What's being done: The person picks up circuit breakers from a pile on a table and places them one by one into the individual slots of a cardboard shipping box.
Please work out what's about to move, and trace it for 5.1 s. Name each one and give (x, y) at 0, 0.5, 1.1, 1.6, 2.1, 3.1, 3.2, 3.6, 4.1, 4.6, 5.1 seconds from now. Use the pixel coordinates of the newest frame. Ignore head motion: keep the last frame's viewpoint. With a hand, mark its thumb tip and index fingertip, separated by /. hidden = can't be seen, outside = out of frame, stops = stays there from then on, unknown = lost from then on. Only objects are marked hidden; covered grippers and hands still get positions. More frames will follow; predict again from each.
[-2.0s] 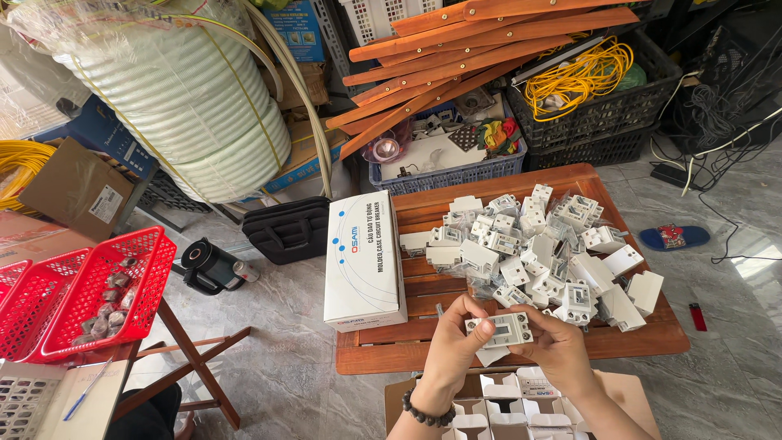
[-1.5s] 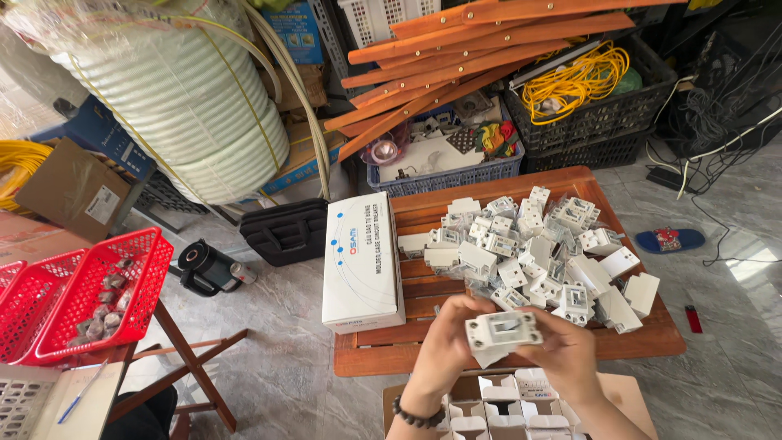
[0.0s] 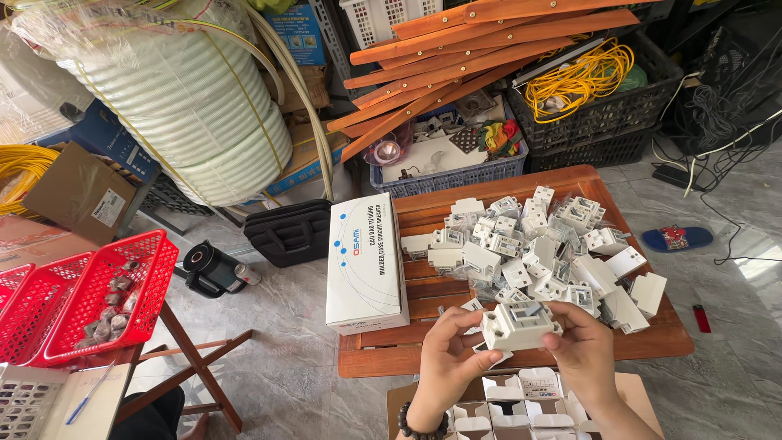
white circuit breaker: (519, 325) (505, 310) (481, 303) (492, 303) (486, 305) (483, 329) (483, 333) (482, 331) (485, 333) hidden hidden
small white cardboard box: (495, 354) (495, 354) (485, 348) (492, 343) (492, 337) (486, 346) (486, 348) (486, 341) (490, 338) (497, 347) (504, 343)
small clear bag of screws: (442, 310) (442, 310) (442, 310) (442, 310) (442, 310) (442, 310) (442, 313) (440, 320) (446, 322) (493, 322) hidden
left hand: (497, 353)/(485, 315) (490, 335)/(476, 307) (466, 322)/(454, 296) (467, 306)/(476, 304) (469, 306)/(467, 293) (469, 339)/(482, 327) (474, 341)/(483, 331) (436, 307)/(441, 302) (446, 317)/(440, 311) (496, 322)/(493, 319) (492, 329)/(488, 330)
right hand: (546, 338)/(544, 306) (535, 323)/(522, 285) (501, 343)/(495, 343) (512, 336)/(499, 338) (497, 342)/(506, 332) (493, 353)/(506, 341) (494, 353)/(503, 340) (492, 350)/(497, 322) (506, 343)/(503, 333) (502, 355)/(511, 333) (501, 356)/(511, 333)

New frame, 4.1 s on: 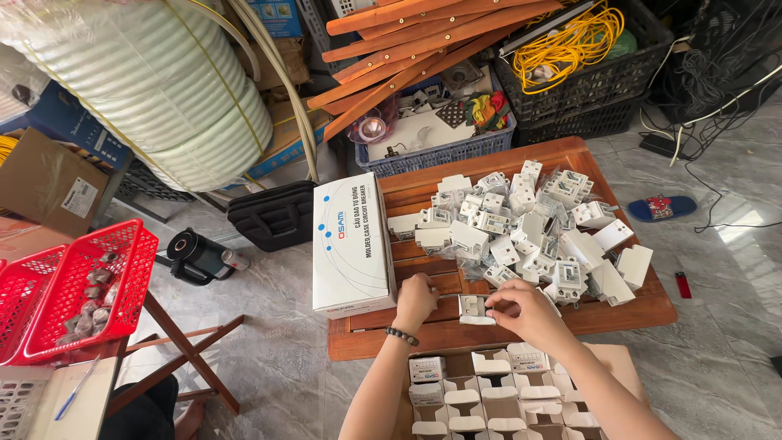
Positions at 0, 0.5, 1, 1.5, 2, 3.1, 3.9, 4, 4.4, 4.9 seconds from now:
small white cardboard box: (477, 310) (483, 319) (490, 315) (486, 313) (474, 306) (473, 307) (477, 305) (477, 305) (479, 306) (451, 322)
small clear bag of screws: (434, 297) (478, 296) hidden hidden hidden hidden hidden hidden hidden hidden
left hand: (435, 292)/(428, 286) (483, 294)/(479, 292) (479, 302)/(475, 303) (468, 306)/(470, 306) (445, 333)/(462, 299) (466, 292)/(469, 292) (467, 288)/(463, 292) (467, 289)/(463, 294) (473, 292)/(464, 292) (445, 344)/(435, 314)
right hand: (493, 314)/(490, 306) (489, 326)/(499, 304) (488, 327)/(498, 304) (491, 323)/(496, 299) (497, 316)/(484, 301) (480, 299)/(479, 293) (480, 293)/(480, 289) (481, 294)/(480, 290) (483, 295)/(483, 289) (468, 336)/(461, 308)

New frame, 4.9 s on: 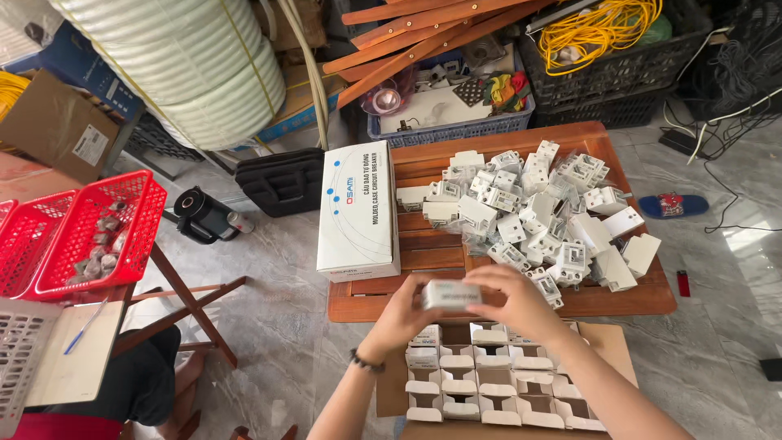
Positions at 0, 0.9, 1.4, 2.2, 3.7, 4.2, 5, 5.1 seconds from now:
small white cardboard box: (452, 295) (452, 338) (457, 338) stops
small white cardboard box: (489, 332) (489, 332) (489, 343) (477, 281) (489, 284) stops
small clear bag of screws: hidden hidden hidden hidden (471, 240) (487, 281) (501, 280) (502, 279)
left hand: (444, 315)/(437, 286) (436, 345)/(455, 329) (442, 338)/(470, 328) (461, 296)/(463, 293) (458, 237)/(460, 237) (483, 263)/(484, 262) (513, 326)/(519, 297) (504, 328)/(511, 305)
right hand: (468, 309)/(464, 282) (461, 365)/(471, 343) (505, 356)/(509, 344) (493, 294)/(487, 289) (495, 273)/(493, 257) (530, 252)/(486, 264) (517, 265)/(488, 262) (517, 264)/(487, 263)

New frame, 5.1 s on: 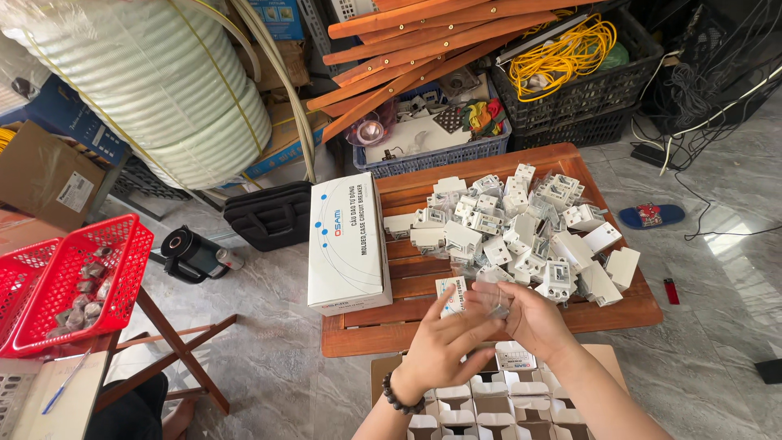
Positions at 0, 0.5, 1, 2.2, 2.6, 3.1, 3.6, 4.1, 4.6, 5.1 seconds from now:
small white cardboard box: (451, 296) (451, 296) (451, 296) (451, 296) (451, 296) (451, 296) (454, 311) (450, 312) (448, 311) (473, 313)
small clear bag of screws: (489, 299) (489, 303) (488, 301) (479, 306) (476, 308) (468, 298) (459, 296) (458, 299) (458, 298) (469, 309)
left hand: (493, 348)/(498, 324) (486, 314)/(488, 309) (482, 310)/(483, 302) (470, 315)/(473, 308) (468, 308)/(466, 310) (459, 304)/(460, 297) (453, 301)/(448, 304) (452, 300)/(449, 305) (452, 298)/(450, 304) (465, 312)/(459, 311)
right hand: (502, 283)/(474, 284) (500, 287)/(474, 285) (496, 299)/(485, 293) (488, 305)/(468, 296) (485, 312)/(469, 307) (482, 302)/(461, 296) (467, 342)/(452, 323) (468, 318)/(473, 329) (469, 313)/(469, 296) (482, 319)/(487, 325)

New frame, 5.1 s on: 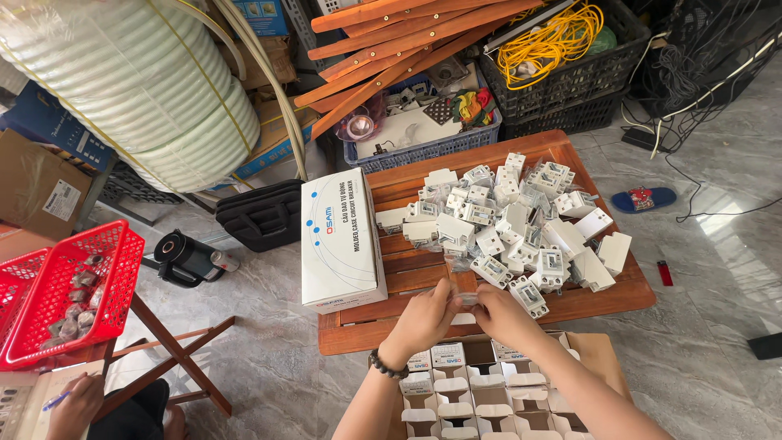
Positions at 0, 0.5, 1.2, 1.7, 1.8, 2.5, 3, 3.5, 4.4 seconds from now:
small white cardboard box: (463, 301) (460, 314) (459, 311) (455, 316) stops
white circuit breaker: (491, 271) (491, 271) (491, 271) (491, 271) (491, 271) (489, 274) (487, 275) (485, 278) (455, 294)
left hand: (459, 300)/(453, 300) (453, 311)/(449, 308) (443, 289)/(448, 278) (423, 314)/(434, 291) (424, 310)/(432, 291) (418, 306)/(420, 286) (411, 307)/(413, 291) (413, 310)/(417, 295) (470, 311)/(437, 255)
right hand: (476, 306)/(481, 312) (463, 323)/(468, 303) (463, 318)/(466, 292) (460, 326)/(461, 299) (461, 325)/(461, 297) (486, 290)/(491, 271) (492, 288)/(505, 268) (483, 284)/(493, 266) (469, 308)/(460, 276)

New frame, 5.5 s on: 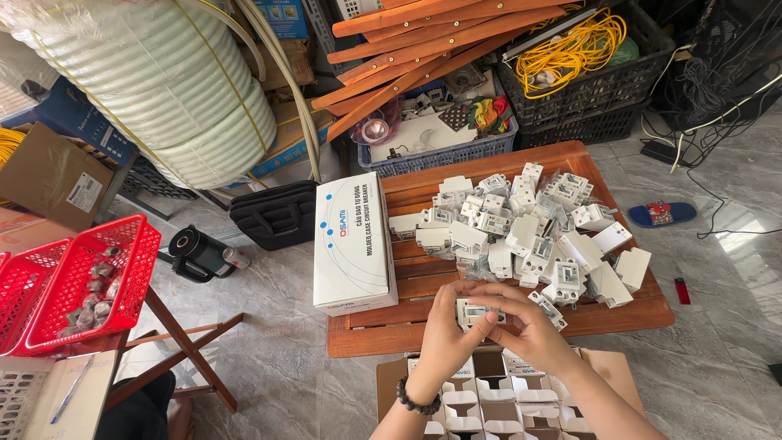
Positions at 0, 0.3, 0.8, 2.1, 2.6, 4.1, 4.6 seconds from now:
white circuit breaker: (481, 313) (481, 312) (481, 312) (488, 305) (486, 312) (452, 289) (470, 303)
left hand: (493, 313)/(477, 287) (498, 317)/(476, 288) (498, 315)/(478, 289) (466, 298)/(480, 288) (485, 303)/(479, 299) (444, 293)/(443, 279) (462, 298)/(464, 293)
right hand: (481, 325)/(467, 302) (482, 323)/(467, 310) (482, 325)/(467, 311) (486, 317)/(481, 290) (483, 324)/(474, 297) (476, 340)/(464, 318) (473, 343)/(473, 321)

